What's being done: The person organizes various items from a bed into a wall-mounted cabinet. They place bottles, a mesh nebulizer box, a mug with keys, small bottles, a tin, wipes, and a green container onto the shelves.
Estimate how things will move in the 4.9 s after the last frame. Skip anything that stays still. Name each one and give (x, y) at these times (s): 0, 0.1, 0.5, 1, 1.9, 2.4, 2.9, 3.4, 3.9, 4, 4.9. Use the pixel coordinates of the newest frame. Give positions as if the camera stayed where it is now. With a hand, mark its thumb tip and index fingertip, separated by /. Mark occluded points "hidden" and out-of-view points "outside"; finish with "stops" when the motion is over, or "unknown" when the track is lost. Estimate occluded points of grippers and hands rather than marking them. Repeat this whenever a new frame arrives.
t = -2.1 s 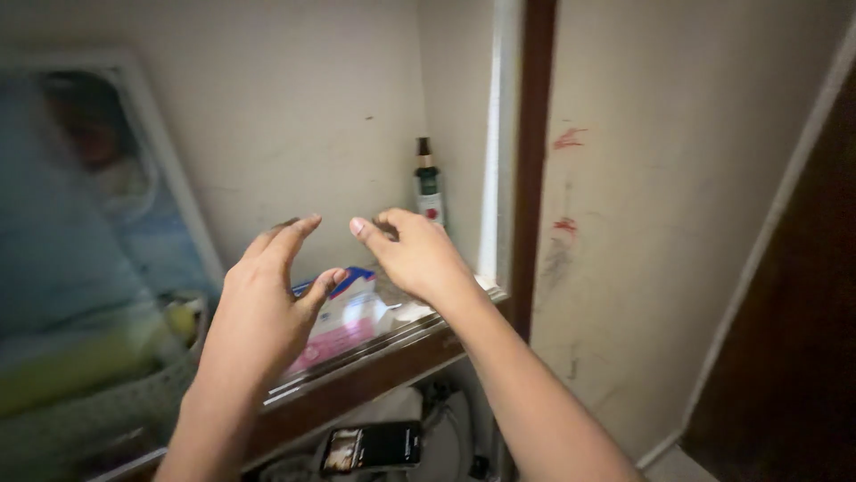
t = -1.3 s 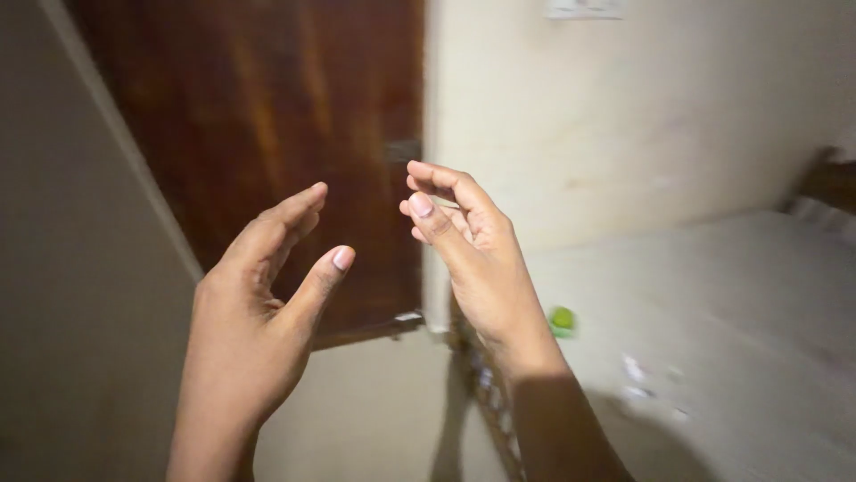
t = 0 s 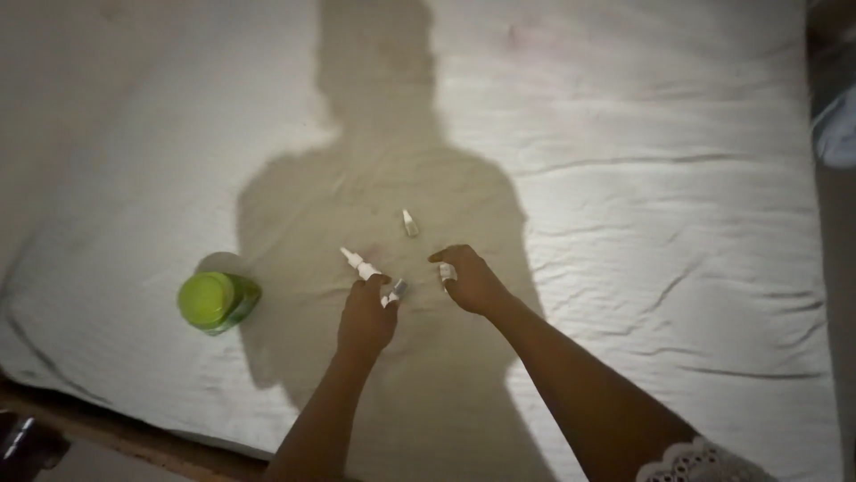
small white dropper bottle: hidden hidden (380, 306) (254, 268) hidden hidden hidden hidden hidden hidden hidden
small white dropper bottle: (447, 272) (447, 272) (411, 262) (320, 239) hidden hidden hidden hidden hidden hidden hidden
left hand: (395, 302)/(385, 278) (400, 305)/(383, 276) (387, 314)/(373, 309) (260, 283)/(255, 260) unknown
right hand: (448, 284)/(431, 261) (456, 283)/(427, 259) (441, 280)/(431, 272) (322, 262)/(324, 245) unknown

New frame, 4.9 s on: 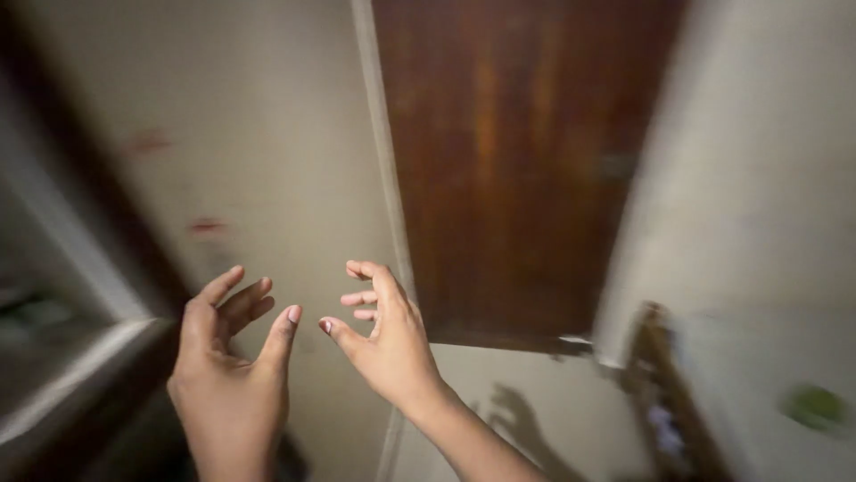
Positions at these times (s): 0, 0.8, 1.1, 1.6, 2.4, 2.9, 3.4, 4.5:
left hand: (295, 312)/(241, 275) outside outside outside outside outside outside outside
right hand: (328, 322)/(354, 266) outside outside outside outside outside outside outside

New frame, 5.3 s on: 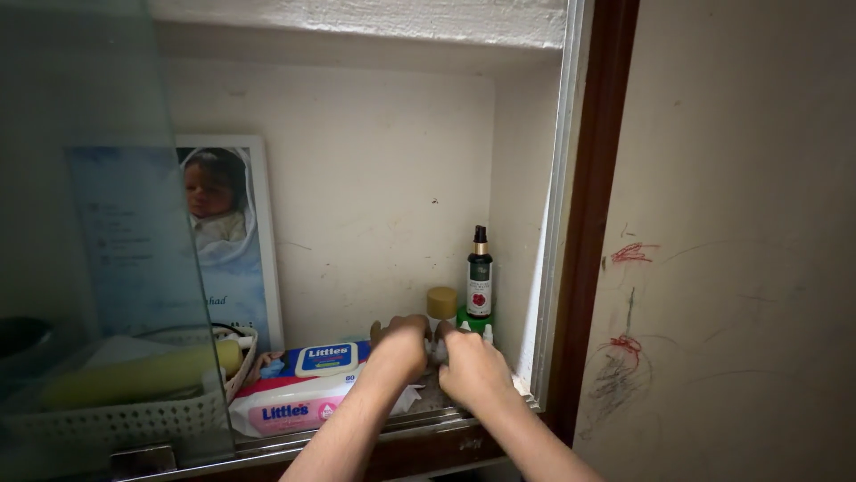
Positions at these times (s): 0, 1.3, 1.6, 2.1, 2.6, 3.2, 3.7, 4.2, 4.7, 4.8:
left hand: (418, 352)/(426, 337) (589, 449)/(570, 384) outside unknown
right hand: (452, 366)/(446, 337) (607, 470)/(667, 398) outside unknown

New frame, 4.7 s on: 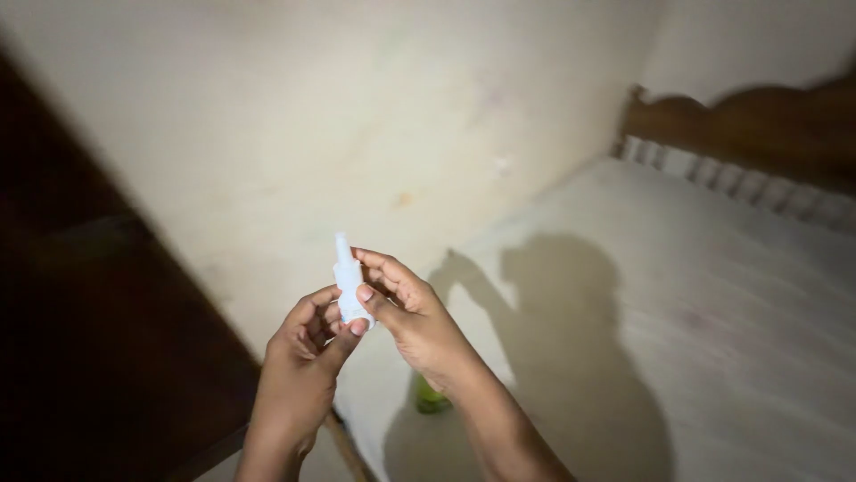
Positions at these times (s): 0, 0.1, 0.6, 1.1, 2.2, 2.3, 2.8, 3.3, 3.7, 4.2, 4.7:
white nasal spray bottle: (350, 285) (273, 296) hidden hidden hidden hidden hidden hidden hidden hidden hidden
left hand: (364, 323)/(356, 289) (298, 340)/(288, 303) outside unknown
right hand: (361, 286)/(351, 257) (277, 305)/(271, 268) unknown

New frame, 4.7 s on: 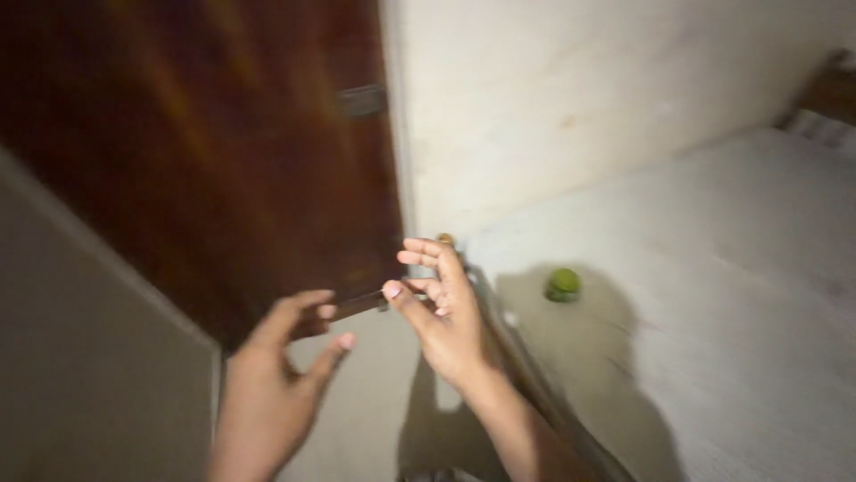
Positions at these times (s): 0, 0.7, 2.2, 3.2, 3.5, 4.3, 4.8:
round green lidded container: (563, 284) (563, 284) (505, 308) hidden hidden hidden hidden
left hand: (351, 338)/(326, 292) (571, 307)/(565, 317) (513, 284)/(497, 292) unknown
right hand: (389, 285)/(408, 238) (623, 280)/(618, 288) (547, 267)/(521, 274) unknown

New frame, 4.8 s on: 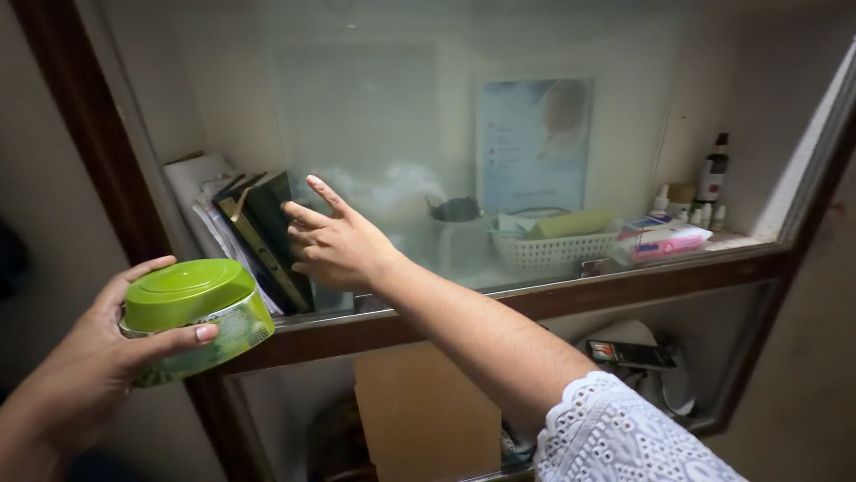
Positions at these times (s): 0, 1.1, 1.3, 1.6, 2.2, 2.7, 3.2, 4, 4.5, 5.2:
round green lidded container: (195, 319) (358, 257) (376, 279) (379, 277) (382, 280) (388, 256) (375, 259) (379, 270) stops
sliding glass cabinet door: (475, 147) (559, 118) (552, 132) (552, 132) (552, 132) (552, 132) (552, 132) (552, 132) (603, 141) (594, 125)
left hand: (204, 336)/(170, 275) (365, 267)/(326, 224) (384, 283)/(354, 245) (384, 288)/(359, 243) (378, 270)/(371, 249) (372, 274)/(380, 254) (374, 281)/(375, 260) (405, 243)/(390, 210) (393, 256)/(360, 240) (524, 212)/(510, 197)
right hand: (295, 268)/(298, 241) (413, 249)/(404, 243) (412, 249)/(404, 243) (401, 251)/(401, 247) (396, 251)/(388, 231) (350, 269)/(383, 258) (355, 273)/(394, 237) (582, 187)/(607, 161) (726, 174)/(767, 154) (732, 169)/(737, 200)

